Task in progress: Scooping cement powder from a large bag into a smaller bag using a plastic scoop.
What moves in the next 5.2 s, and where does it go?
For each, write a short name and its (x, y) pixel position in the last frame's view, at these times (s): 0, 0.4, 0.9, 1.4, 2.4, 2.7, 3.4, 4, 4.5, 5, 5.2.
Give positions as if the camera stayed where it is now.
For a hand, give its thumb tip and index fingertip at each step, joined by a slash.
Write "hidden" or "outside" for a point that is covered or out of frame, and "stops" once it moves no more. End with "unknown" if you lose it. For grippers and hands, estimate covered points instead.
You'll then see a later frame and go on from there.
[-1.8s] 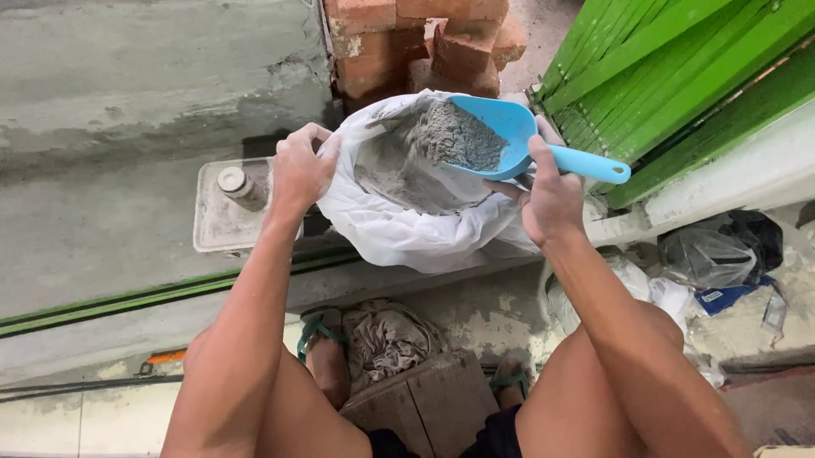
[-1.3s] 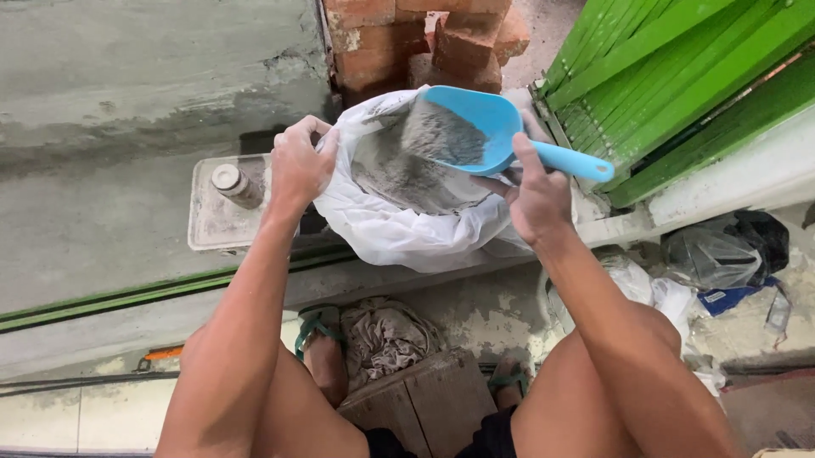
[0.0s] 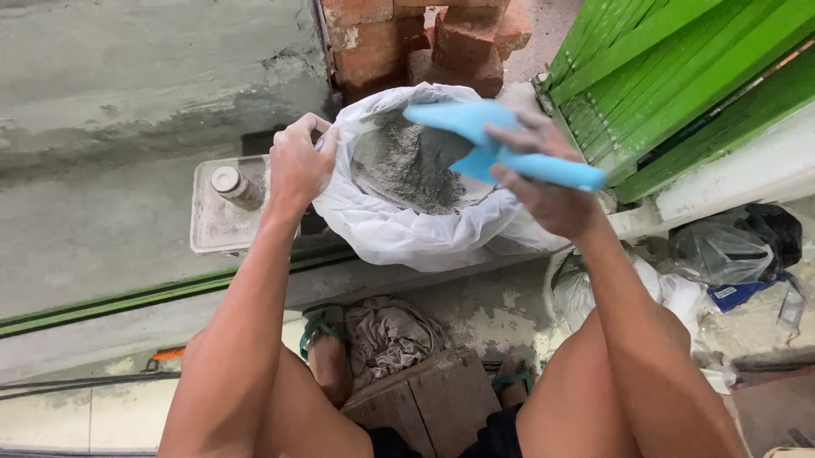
blue plastic scoop: (494, 142) (530, 110) (662, 181) (581, 224) (568, 193) (584, 198) (566, 199) (556, 206) (579, 209) (628, 197) (654, 194)
small translucent white plastic bag: (528, 223) (528, 223) (528, 223) (549, 195) (555, 185) (561, 182) (559, 183) (558, 180) (555, 190) (565, 200) (566, 200)
left hand: (338, 134)/(337, 135) (338, 128)/(327, 118) (581, 309)/(564, 247) (549, 226)/(525, 213) (562, 199)/(567, 194) (578, 186)/(574, 165) (611, 227)/(582, 200) (599, 228)/(571, 203) (584, 223)/(553, 197) (582, 221)/(549, 195) (589, 227)/(551, 197)
right hand: (492, 167)/(489, 160) (558, 124)/(566, 84) (721, 198)/(703, 204) (580, 232)/(577, 215) (563, 198)/(561, 181) (583, 200)/(579, 185) (563, 196)/(564, 191) (573, 203)/(566, 210) (617, 210)/(602, 212) (676, 201)/(655, 209) (709, 197)/(675, 201)

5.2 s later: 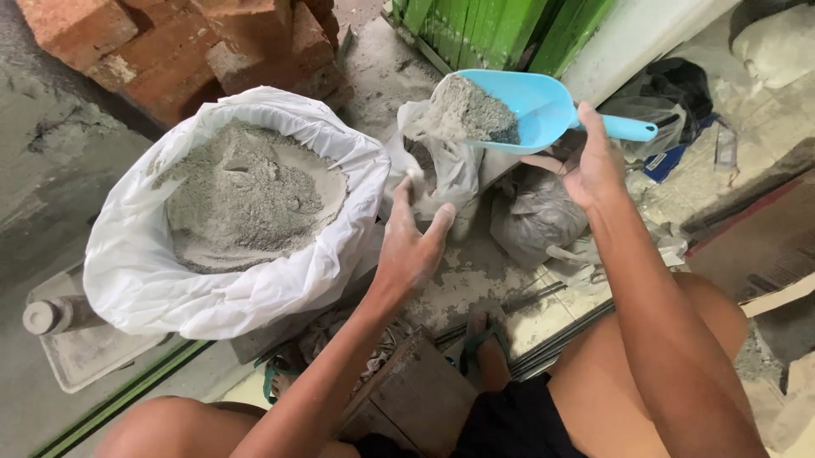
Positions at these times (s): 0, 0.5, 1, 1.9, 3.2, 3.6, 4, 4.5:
blue plastic scoop: (535, 114) (469, 87) (315, 148) (378, 111) (290, 148) (290, 155) (277, 151) (267, 176)
small translucent white plastic bag: (439, 168) (428, 183) stops
left hand: (455, 208)/(416, 178) (261, 217)/(265, 190) (153, 261)/(143, 259) (116, 262)/(137, 282) (130, 258)/(151, 264) (125, 260)/(148, 264) (120, 260)/(142, 276) (133, 245)/(143, 253)
right hand: (587, 101)/(561, 112) (540, 90)/(512, 92) (341, 131)/(346, 117) (406, 86)/(400, 74) (316, 144)/(316, 107) (324, 147)/(319, 112) (313, 156)/(304, 114) (308, 198)/(287, 137)

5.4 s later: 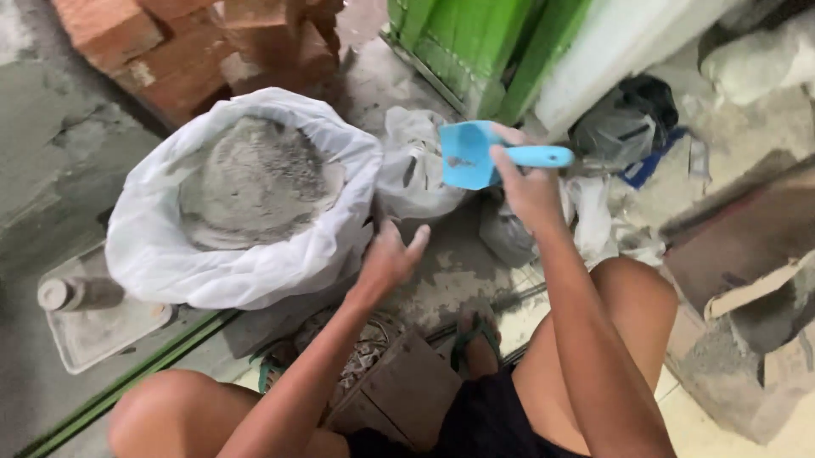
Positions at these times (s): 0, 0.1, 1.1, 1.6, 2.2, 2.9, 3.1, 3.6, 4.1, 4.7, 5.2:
blue plastic scoop: (484, 155) (468, 166) (430, 170) (434, 172) (416, 205) (415, 204) (415, 205) (413, 206) (417, 195) (414, 179) (420, 172)
small translucent white plastic bag: (418, 163) (418, 163) (421, 163) (427, 151) (419, 187) (430, 185) (432, 187) (431, 187) (423, 170) (421, 170) (421, 177)
left hand: (432, 223)/(388, 211) (432, 210)/(385, 178) (424, 205)/(420, 220) (460, 208)/(452, 226) (424, 250)/(425, 251) (417, 249)/(420, 249) (419, 249)/(423, 253) (418, 248)/(420, 251) (431, 233)/(430, 242) (412, 216)/(390, 210) (406, 215)/(403, 212)
right hand: (487, 142)/(499, 129) (463, 158)/(473, 147) (429, 169)/(423, 151) (431, 190)/(421, 167) (396, 120)/(391, 98) (384, 156)/(401, 158) (377, 151)/(381, 140) (375, 147)/(382, 133) (419, 107)/(412, 106) (403, 206)/(405, 184) (415, 195)/(413, 172)

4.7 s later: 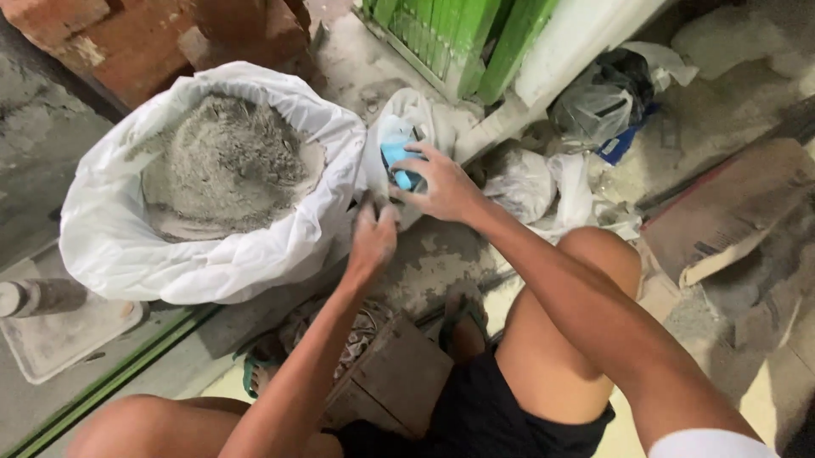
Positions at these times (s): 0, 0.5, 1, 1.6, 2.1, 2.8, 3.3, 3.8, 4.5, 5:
blue plastic scoop: (400, 160) (405, 153) (408, 159) (408, 146) (417, 151) (451, 139) (491, 97) (446, 57) (326, 123) (310, 113)
small translucent white plastic bag: (407, 150) (407, 158) (398, 152) (402, 149) (403, 143) (403, 137) (405, 149) (385, 181) stops
left hand: (401, 198)/(376, 194) (393, 198)/(389, 195) (381, 188)/(389, 210) (384, 203)/(381, 186) (401, 182)/(377, 155) (393, 176)/(394, 198) (409, 193)/(369, 190) (379, 232)/(386, 203) (132, 262)/(71, 247) (110, 253)/(107, 245)
right hand: (390, 189)/(390, 166) (401, 177)/(398, 154) (418, 171)/(404, 151) (411, 161)/(402, 145) (409, 146)/(416, 145) (483, 129)/(473, 123) (535, 79)/(514, 80) (509, 44)/(488, 43) (359, 106)/(345, 82) (341, 110)/(326, 73)

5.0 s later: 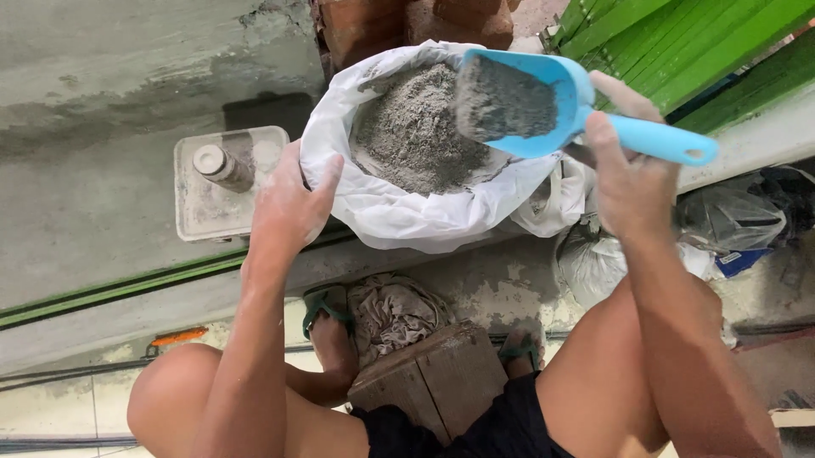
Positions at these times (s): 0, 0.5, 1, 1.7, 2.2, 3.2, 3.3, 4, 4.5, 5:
blue plastic scoop: (560, 109) (495, 114) (542, 118) (497, 121) (452, 126) (490, 138) (489, 136) (457, 166) (490, 109) (452, 103)
left hand: (335, 157)/(317, 149) (310, 145)/(325, 155) (327, 139)/(330, 168) (339, 145)/(332, 154) (326, 143)/(334, 160) (322, 142)/(333, 167) (323, 142)/(337, 161) (320, 138)/(345, 147) stops
right hand: (597, 118)/(598, 81) (540, 117)/(545, 85) (558, 169)/(550, 139) (535, 120)/(529, 103) (492, 120)/(484, 109) (564, 168)/(547, 149) (537, 187)/(540, 149) (514, 198)/(498, 170) (537, 157)/(529, 127) (510, 152)/(498, 124)

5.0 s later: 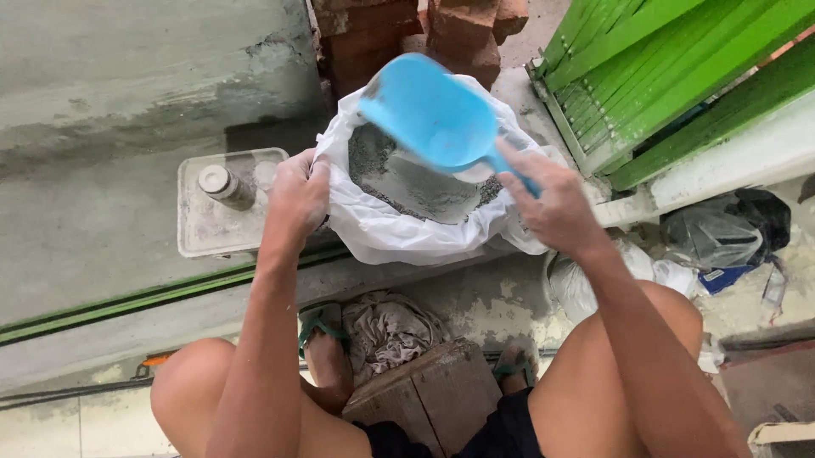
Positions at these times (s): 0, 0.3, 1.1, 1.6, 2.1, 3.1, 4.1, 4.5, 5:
blue plastic scoop: (446, 125) (414, 146) (455, 129) (460, 134) (431, 171) (424, 164) (459, 144) (480, 122) (517, 89)
left hand: (324, 159)/(345, 159) (314, 157)/(335, 156) (324, 151)/(340, 149) (336, 146)/(343, 150) (318, 149)/(334, 146) (324, 155)/(333, 153) (321, 152)/(333, 149) (320, 153)/(332, 151) (405, 147)/(405, 173)
right hand: (500, 170)/(489, 144) (471, 185)/(461, 168) (505, 188)/(495, 163) (512, 177)/(502, 151) (492, 202)/(477, 184) (486, 205)/(475, 180) (520, 186)/(521, 157) (553, 182)/(539, 174) (621, 164)/(614, 133)

